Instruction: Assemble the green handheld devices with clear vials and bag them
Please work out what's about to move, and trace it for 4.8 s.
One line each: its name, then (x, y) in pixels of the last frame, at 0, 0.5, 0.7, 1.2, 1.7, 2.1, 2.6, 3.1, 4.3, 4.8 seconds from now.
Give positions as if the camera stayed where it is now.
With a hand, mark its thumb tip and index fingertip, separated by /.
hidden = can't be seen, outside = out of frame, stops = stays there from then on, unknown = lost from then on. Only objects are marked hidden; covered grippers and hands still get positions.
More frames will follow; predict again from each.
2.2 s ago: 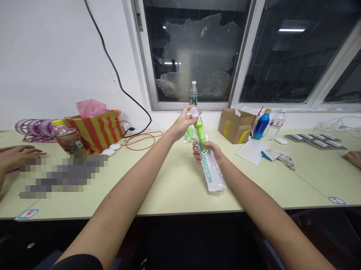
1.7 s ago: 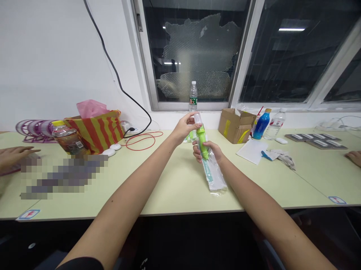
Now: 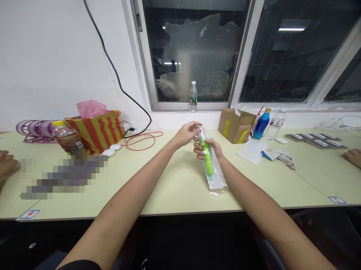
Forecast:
green handheld device with clear vial: (207, 156) (209, 163) (210, 165) (203, 166) (201, 173) (198, 175) (203, 170) (205, 168) (199, 169) (203, 168)
clear plastic bag with printed insert: (213, 167) (211, 166) (211, 167) (205, 169) (203, 176) (200, 178) (205, 174) (207, 171) (200, 172) (204, 171)
left hand: (203, 130)/(203, 127) (204, 133)/(204, 137) (206, 139)/(205, 138) (201, 142)/(199, 139) (194, 147)/(193, 148) (194, 149)/(193, 148) (194, 146)/(193, 145) (194, 146)/(193, 144) (195, 140)/(197, 148) (196, 145)/(197, 149)
right hand: (205, 141)/(198, 140) (205, 140)/(201, 141) (205, 140)/(201, 143) (202, 141)/(202, 142) (198, 148)/(200, 149) (200, 151)/(199, 148) (202, 146)/(198, 143) (203, 147)/(202, 146) (201, 149)/(206, 143) (201, 147)/(202, 144)

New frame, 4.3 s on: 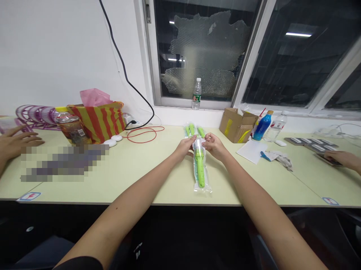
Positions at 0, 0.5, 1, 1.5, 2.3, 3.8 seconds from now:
green handheld device with clear vial: (200, 164) (203, 163) (205, 164) (202, 164) (189, 144) (196, 132)
clear plastic bag with printed insert: (201, 167) (205, 166) (206, 168) (203, 167) (190, 146) (196, 133)
left hand: (197, 136)/(198, 144) (199, 140)/(198, 144) (200, 140)/(198, 144) (199, 140)/(199, 144) (174, 132)/(175, 138) (186, 148)/(188, 147)
right hand: (203, 145)/(208, 139) (203, 143)/(204, 140) (203, 143)/(201, 143) (202, 143)/(200, 144) (200, 151)/(200, 153) (208, 148)/(207, 148)

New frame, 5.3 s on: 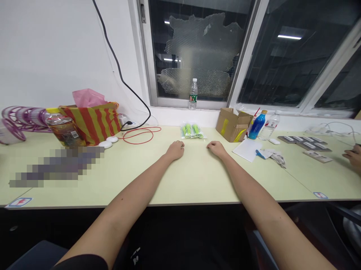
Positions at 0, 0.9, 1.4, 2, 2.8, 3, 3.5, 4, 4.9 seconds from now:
green handheld device with clear vial: (197, 130) (197, 130) (197, 130) (205, 135) (209, 142) (210, 140) (212, 130) (197, 149) (194, 156)
clear plastic bag with printed insert: (199, 133) (199, 133) (199, 133) (207, 136) (209, 144) (210, 141) (212, 132) (198, 152) (197, 160)
left hand: (182, 148)/(184, 147) (183, 148)/(184, 148) (183, 148)/(184, 147) (183, 148)/(185, 148) (182, 149)/(185, 148) (182, 149)/(185, 148) (183, 149)/(184, 143) (184, 142)/(179, 131) (191, 143)/(186, 137)
right hand: (210, 146)/(207, 148) (210, 146)/(207, 148) (199, 147)/(200, 144) (211, 144)/(214, 143) (209, 138)/(216, 141) (208, 143)/(215, 138) (212, 136)/(210, 134) (198, 156)/(196, 149) (189, 159)/(191, 157)

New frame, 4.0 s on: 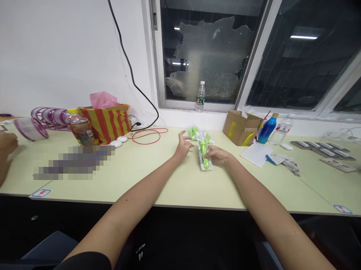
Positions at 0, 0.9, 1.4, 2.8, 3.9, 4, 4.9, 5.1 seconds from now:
green handheld device with clear vial: (204, 151) (201, 158) (207, 162) (213, 161) (210, 160) (210, 160) (212, 159) (213, 162)
clear plastic bag with printed insert: (205, 154) (203, 162) (209, 165) (214, 162) (212, 162) (212, 163) (213, 161) (214, 164)
left hand: (191, 144)/(186, 133) (197, 145)/(192, 138) (195, 144)/(194, 141) (199, 143)/(194, 141) (198, 146)/(198, 141) (197, 146)/(198, 141) (197, 144)/(197, 135) (198, 145)/(200, 140)
right hand: (205, 158)/(202, 151) (195, 161)/(198, 159) (199, 155)/(196, 155) (202, 152)/(200, 150) (202, 149)/(199, 148) (203, 149)/(200, 147) (200, 151)/(198, 139) (197, 154)/(196, 142)

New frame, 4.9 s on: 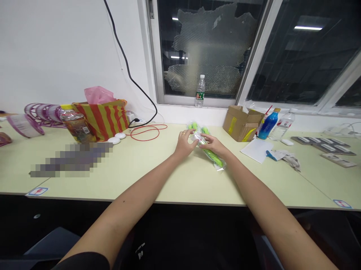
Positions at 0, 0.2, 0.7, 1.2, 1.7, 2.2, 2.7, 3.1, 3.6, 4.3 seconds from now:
left hand: (197, 140)/(196, 131) (197, 141)/(200, 136) (195, 139)/(198, 139) (194, 141)/(199, 140) (195, 142)/(199, 141) (196, 141)/(200, 140) (196, 142)/(200, 141) (196, 142)/(197, 144) (194, 144)/(195, 145) (193, 147)/(193, 148)
right hand: (200, 147)/(198, 135) (197, 150)/(195, 138) (199, 149)/(195, 144) (199, 150)/(194, 144) (200, 150)/(196, 146) (202, 150)/(198, 146) (202, 150)/(198, 147) (201, 152)/(197, 149) (200, 153)/(196, 151) (198, 152)/(196, 155)

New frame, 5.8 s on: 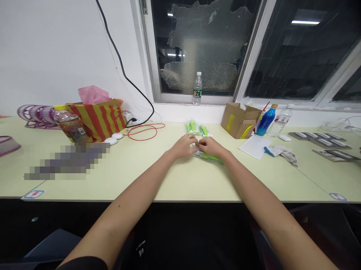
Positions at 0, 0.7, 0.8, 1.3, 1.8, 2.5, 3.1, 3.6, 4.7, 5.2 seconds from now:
green handheld device with clear vial: (209, 157) (210, 157) (210, 157) (211, 157) (210, 157) (210, 156) (211, 157) (211, 157) (200, 148) (181, 138)
clear plastic bag with printed insert: (210, 158) (211, 158) (211, 158) (210, 158) (210, 158) (210, 157) (211, 158) (211, 158) (212, 154) (205, 147)
left hand: (196, 148)/(198, 147) (195, 149)/(197, 150) (195, 149)/(197, 150) (192, 147)/(195, 146) (192, 145)/(195, 145) (189, 145)/(190, 140) (192, 149)/(193, 149) (195, 152)/(197, 147) (190, 146)/(189, 144) (168, 131)/(168, 129)
right hand: (200, 147)/(201, 151) (202, 147)/(202, 150) (202, 147)/(202, 150) (203, 147)/(202, 150) (203, 147)/(201, 150) (202, 145)/(200, 148) (201, 146)/(200, 149) (201, 146)/(199, 149) (201, 153)/(199, 145) (205, 150)/(204, 143)

